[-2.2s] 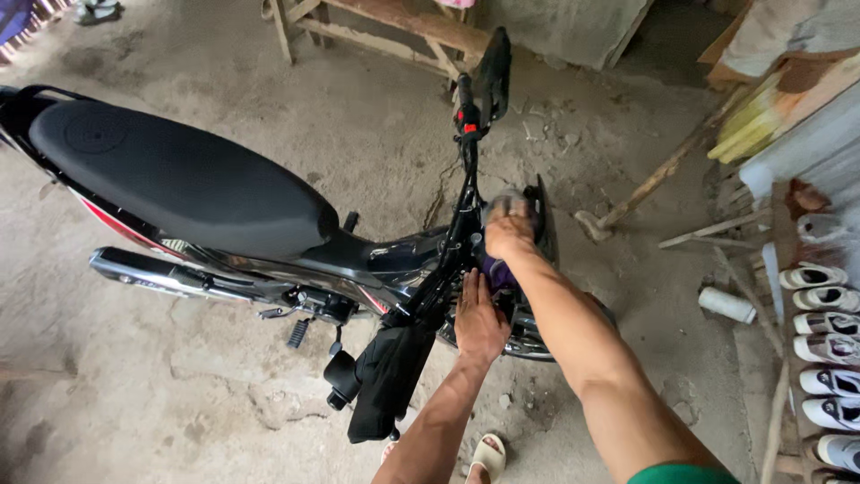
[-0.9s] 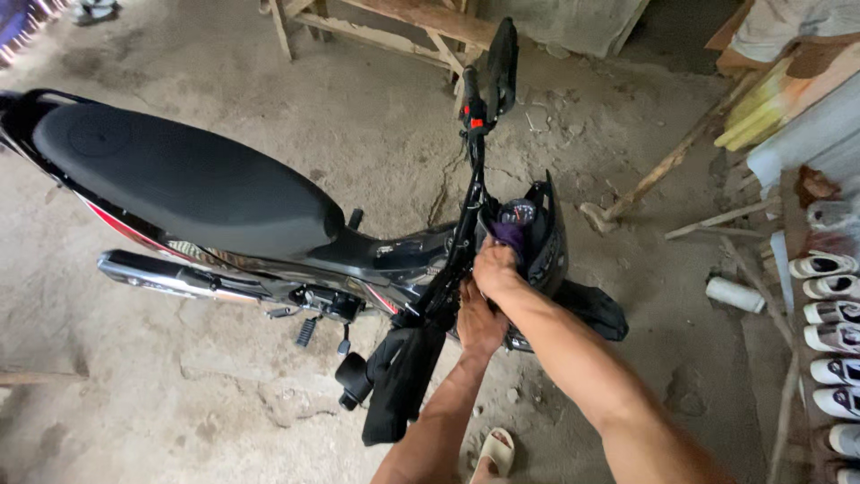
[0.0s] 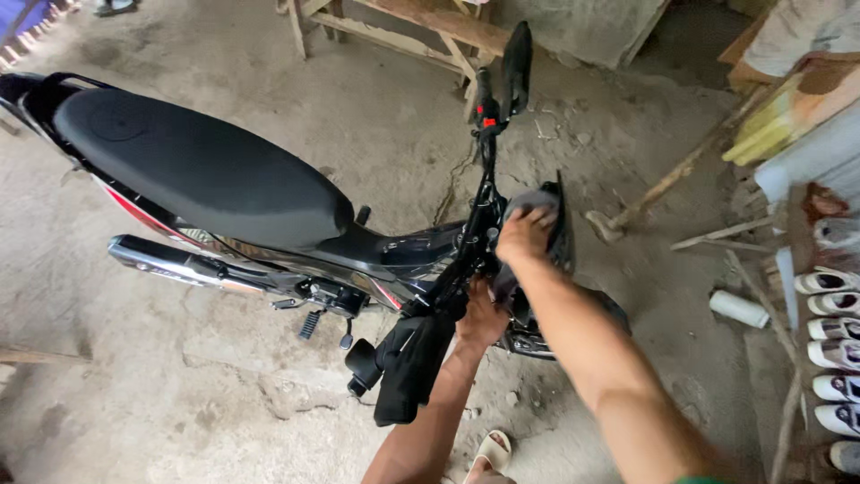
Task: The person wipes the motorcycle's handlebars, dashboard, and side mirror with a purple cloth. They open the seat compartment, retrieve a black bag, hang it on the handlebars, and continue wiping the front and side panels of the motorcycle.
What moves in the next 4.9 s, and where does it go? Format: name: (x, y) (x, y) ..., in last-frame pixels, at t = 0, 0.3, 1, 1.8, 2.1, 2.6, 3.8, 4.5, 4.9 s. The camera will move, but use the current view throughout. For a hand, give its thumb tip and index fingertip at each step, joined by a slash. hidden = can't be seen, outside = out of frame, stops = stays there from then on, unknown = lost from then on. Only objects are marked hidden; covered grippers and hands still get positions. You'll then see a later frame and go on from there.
purple and gray cloth: (528, 215) (515, 221) (516, 215) (510, 219) (483, 240) (509, 238) (474, 223) (474, 235) (505, 199)
left hand: (501, 301)/(481, 271) (495, 307)/(484, 277) (490, 304)/(475, 284) (485, 296)/(465, 276) (481, 298)/(465, 276) (485, 297)/(473, 277) (469, 260)/(469, 244) (449, 277)/(453, 272) (468, 283)/(467, 278)
right hand: (506, 239)/(526, 204) (509, 223)/(528, 200) (481, 246)/(480, 238) (480, 247)/(476, 236) (481, 274)/(478, 266) (479, 266)/(482, 252) (470, 188)/(473, 173) (489, 241)/(486, 234) (494, 234)/(494, 231)

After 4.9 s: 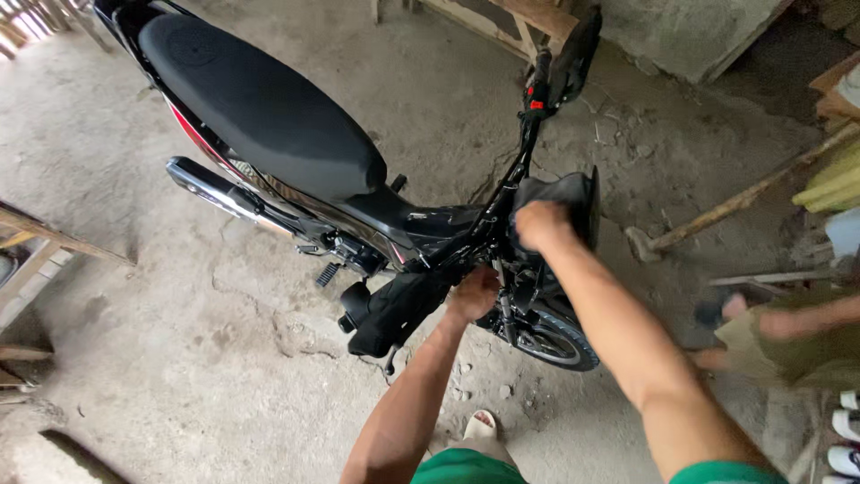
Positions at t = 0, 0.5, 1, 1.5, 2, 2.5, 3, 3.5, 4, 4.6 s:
purple and gray cloth: (548, 196) (559, 189) (520, 244) (589, 212) (588, 215) (583, 227) (585, 225) (617, 182) (514, 253) (553, 214)
left hand: (497, 279)/(497, 273) (503, 293)/(503, 282) (511, 303)/(512, 289) (519, 278)/(522, 269) (566, 291)/(558, 289) (583, 285)/(568, 281) (575, 271)/(568, 263) (565, 291)/(555, 266) (572, 298)/(571, 290) (577, 315)/(575, 310)
right hand: (531, 231)/(531, 228) (550, 215)/(551, 215) (529, 245)/(527, 237) (563, 252)/(579, 210) (577, 197)/(598, 177) (576, 218)/(605, 196) (572, 243)/(576, 219) (589, 201)/(610, 170) (513, 249)/(504, 241) (544, 204)/(541, 191)

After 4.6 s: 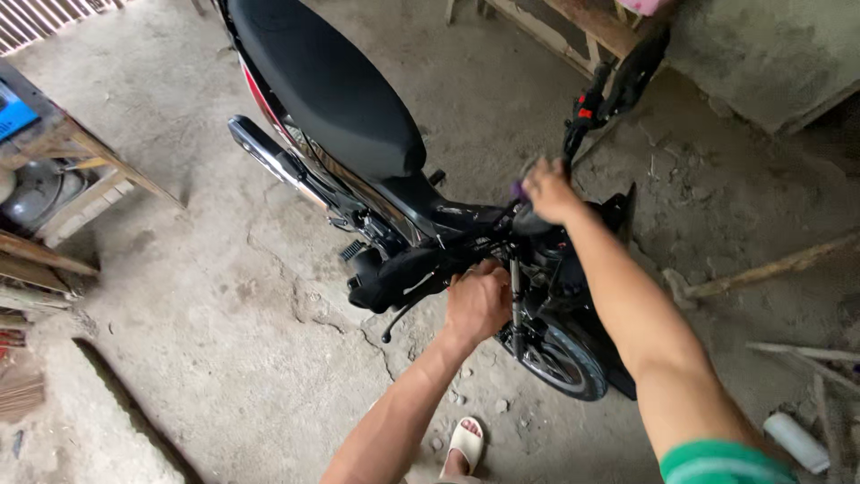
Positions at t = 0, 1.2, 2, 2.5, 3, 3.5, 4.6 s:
purple and gray cloth: (532, 196) (471, 244) (479, 267) (407, 361) (433, 369) (459, 342) (371, 283)
left hand: (504, 293)/(504, 288) (509, 303)/(509, 295) (422, 298)/(420, 292) (412, 313)/(408, 303) (453, 334)/(438, 328) (448, 360)/(448, 334) (356, 308)/(353, 301)
right hand: (525, 184)/(528, 170) (480, 248)/(467, 234) (489, 300)/(469, 273) (453, 332)/(450, 302) (445, 368)/(445, 329) (501, 332)/(486, 306) (388, 290)/(370, 242)

